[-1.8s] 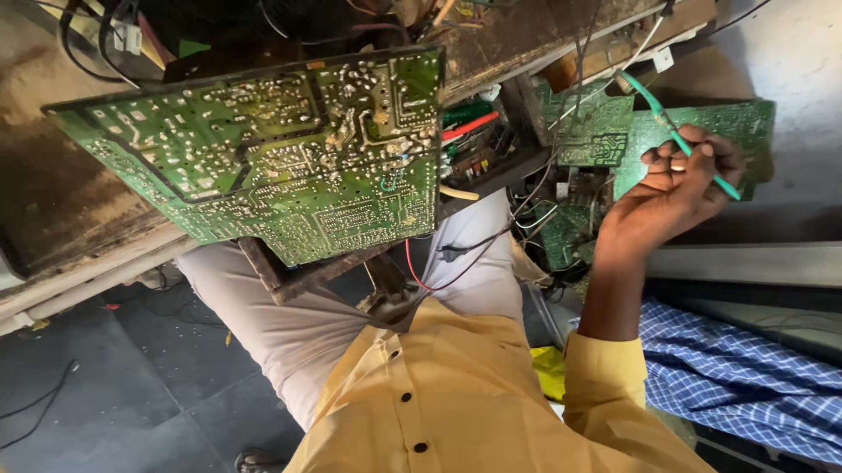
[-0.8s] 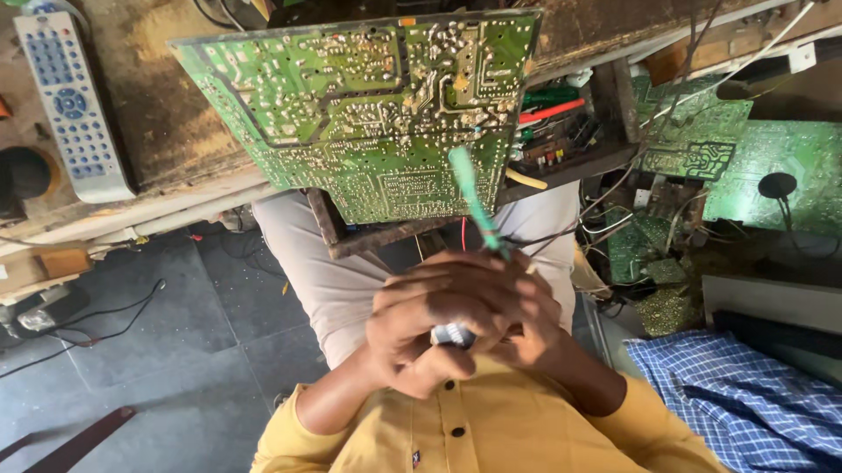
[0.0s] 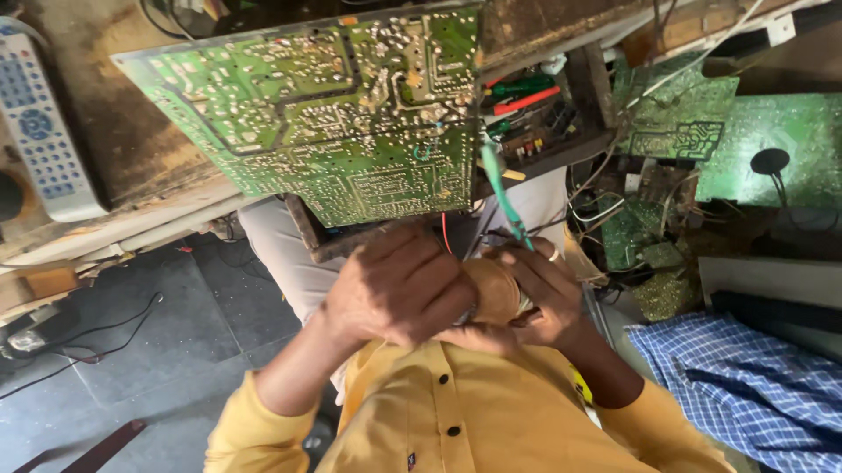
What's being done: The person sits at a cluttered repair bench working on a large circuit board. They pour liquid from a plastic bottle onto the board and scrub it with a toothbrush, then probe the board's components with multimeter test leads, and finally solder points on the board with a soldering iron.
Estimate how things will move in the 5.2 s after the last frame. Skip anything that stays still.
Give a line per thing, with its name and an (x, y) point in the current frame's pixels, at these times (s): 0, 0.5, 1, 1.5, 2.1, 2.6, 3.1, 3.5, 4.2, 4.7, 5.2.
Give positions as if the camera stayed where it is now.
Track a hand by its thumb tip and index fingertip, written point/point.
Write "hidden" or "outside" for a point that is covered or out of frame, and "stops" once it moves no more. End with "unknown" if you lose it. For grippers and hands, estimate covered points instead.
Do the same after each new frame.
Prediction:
green toothbrush: (516, 223) (519, 213) (586, 206) (602, 189) (577, 183) (567, 186) (681, 228) (700, 201) (633, 236) (618, 226) (661, 177)
small plastic bottle: (500, 289) (519, 282) (514, 249) (524, 240) (517, 239) (518, 252) (478, 252) (494, 248) (456, 232) (448, 227) (459, 224)
dark bottle cap: (463, 315) (468, 279) (473, 247) (486, 245) (482, 251) (446, 215) hidden hidden hidden hidden hidden
left hand: (457, 300)/(449, 280) (507, 305)/(487, 288) (521, 252)/(480, 238) (524, 269)/(476, 243) (505, 268)/(479, 233) (485, 263)/(461, 195) (519, 290)/(488, 212) (521, 281)/(497, 212) (487, 221)/(494, 198) (475, 213)/(483, 187) (468, 243)/(463, 175)
right hand: (474, 302)/(504, 256) (499, 302)/(518, 244) (511, 261)/(540, 226) (511, 255)/(556, 215) (494, 259)/(538, 212) (489, 273)/(537, 215) (686, 235)/(672, 210) (787, 192)/(749, 188) (642, 244)/(652, 221) (635, 229)/(640, 210) (729, 172)/(712, 174)

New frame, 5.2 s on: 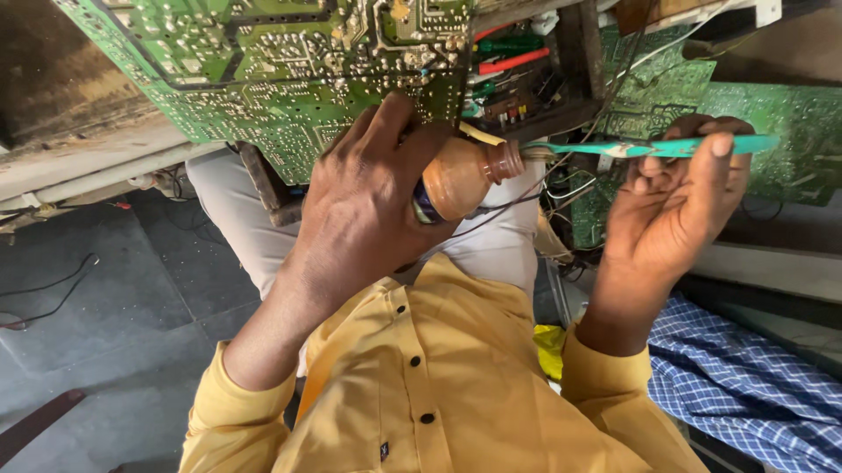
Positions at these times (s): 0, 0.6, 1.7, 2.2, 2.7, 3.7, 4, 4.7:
green toothbrush: (651, 148) (627, 163) (602, 163) (524, 98) (525, 100) (549, 82) (515, 87) (516, 96)
small plastic bottle: (441, 184) (422, 194) (407, 212) (385, 198) (382, 194) (378, 191) (378, 192) (371, 190)
left hand: (449, 207)/(449, 127) (438, 207)/(435, 149) (425, 234)/(404, 165) (407, 223)/(374, 116) (404, 221)/(375, 113) (401, 214)/(373, 110) (400, 216)/(373, 113) (392, 207)/(362, 107)
right hand: (721, 146)/(702, 147) (684, 166)/(691, 145) (654, 155)/(673, 132) (578, 97)/(618, 73) (580, 102)/(622, 80) (588, 87)/(633, 63) (581, 79)/(625, 53) (565, 92)/(610, 67)

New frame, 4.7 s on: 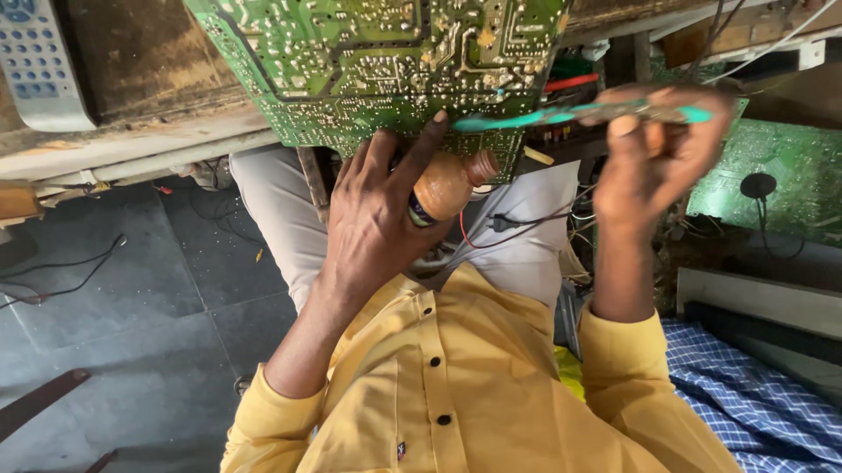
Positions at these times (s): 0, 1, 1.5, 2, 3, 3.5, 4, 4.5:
green toothbrush: (581, 114) (622, 110) (616, 112) (622, 114) (588, 119) (632, 106) (668, 108) (605, 111)
right hand: (633, 115)/(679, 95) (639, 124)/(683, 109) (640, 125)/(685, 111) (668, 120)/(713, 107) (656, 128)/(705, 115) (666, 120)/(706, 110) (699, 127)/(747, 117) (644, 125)/(689, 103)

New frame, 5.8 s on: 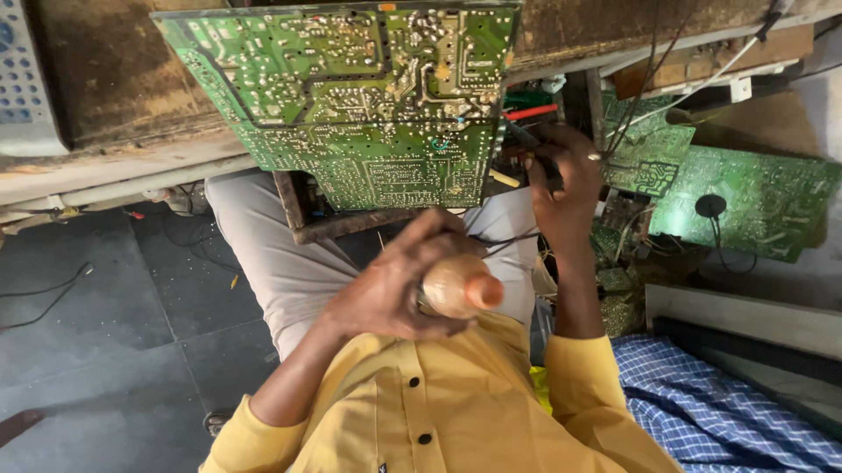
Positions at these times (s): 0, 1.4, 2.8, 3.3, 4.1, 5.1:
small plastic bottle: (450, 286) (456, 279) (430, 311) (429, 291) (430, 282) hidden
dark bottle cap: hidden (551, 256) (500, 291) (498, 272) (498, 262) hidden
left hand: (465, 326)/(478, 252) (475, 320)/(491, 251) (443, 352)/(481, 302) (448, 329)/(468, 277) (445, 322)/(465, 265) unknown
right hand: (537, 159)/(544, 144) (542, 270)/(543, 226) (480, 317)/(497, 272) (492, 274)/(492, 248) (499, 275)/(494, 239) (553, 206)/(550, 190)

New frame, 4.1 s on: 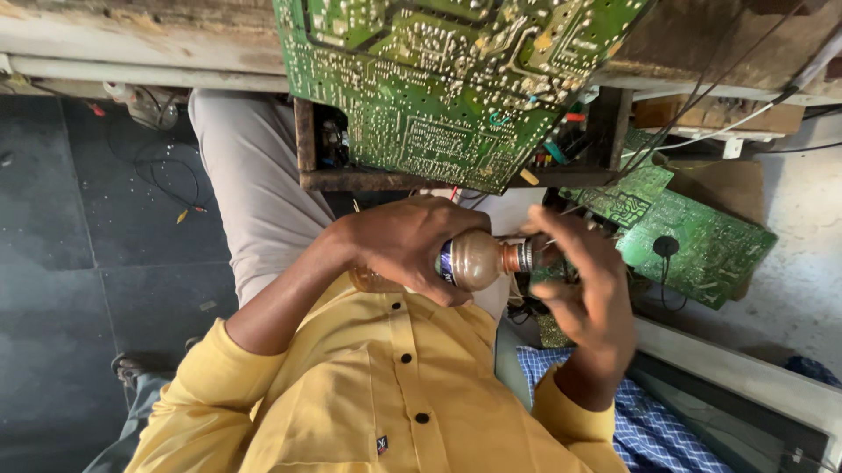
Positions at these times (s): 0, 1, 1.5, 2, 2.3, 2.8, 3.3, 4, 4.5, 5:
large green circuit board: (445, 66) (445, 66) (445, 66) (451, 44) (460, 41) outside outside outside outside outside
right hand: (525, 268)/(528, 230) (588, 210)/(587, 194) (532, 198)/(531, 183) (516, 186)/(512, 170) (531, 192)/(531, 180) (644, 144)/(645, 135) (647, 116)/(642, 108) (654, 115)/(642, 100) (656, 192)/(646, 178) (526, 250)/(538, 260)

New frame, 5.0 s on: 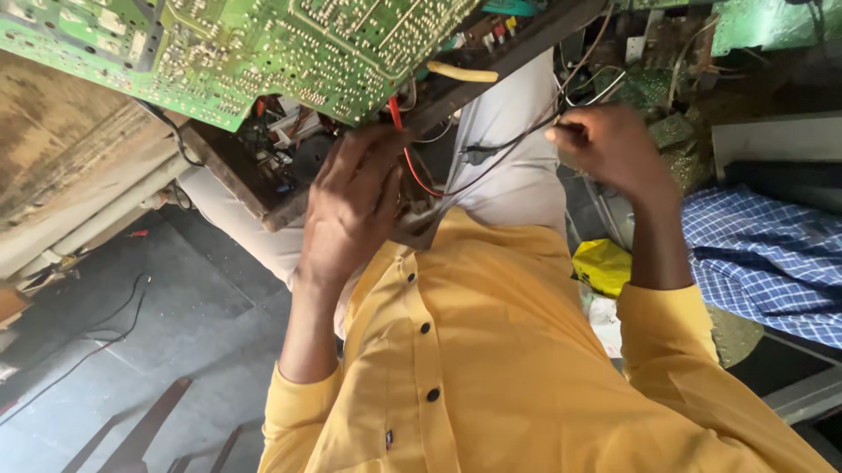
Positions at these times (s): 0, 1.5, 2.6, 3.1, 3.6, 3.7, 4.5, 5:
red multimeter test lead: (395, 113) (408, 124) (482, 169) (477, 119) outside outside outside outside
black multimeter test lead: hidden (427, 232) (388, 188) (263, 186) (193, 112) (193, 102) (243, 16) (239, 16)
left hand: (396, 172)/(403, 138) (463, 233)/(455, 203) (398, 180)/(384, 144) (283, 160)/(260, 109) (211, 65)/outside (224, 35)/outside outside outside
right hand: (549, 134)/(573, 135) (578, 241)/(534, 235) (468, 202)/(463, 176) (466, 147)/(464, 125) outside outside outside outside

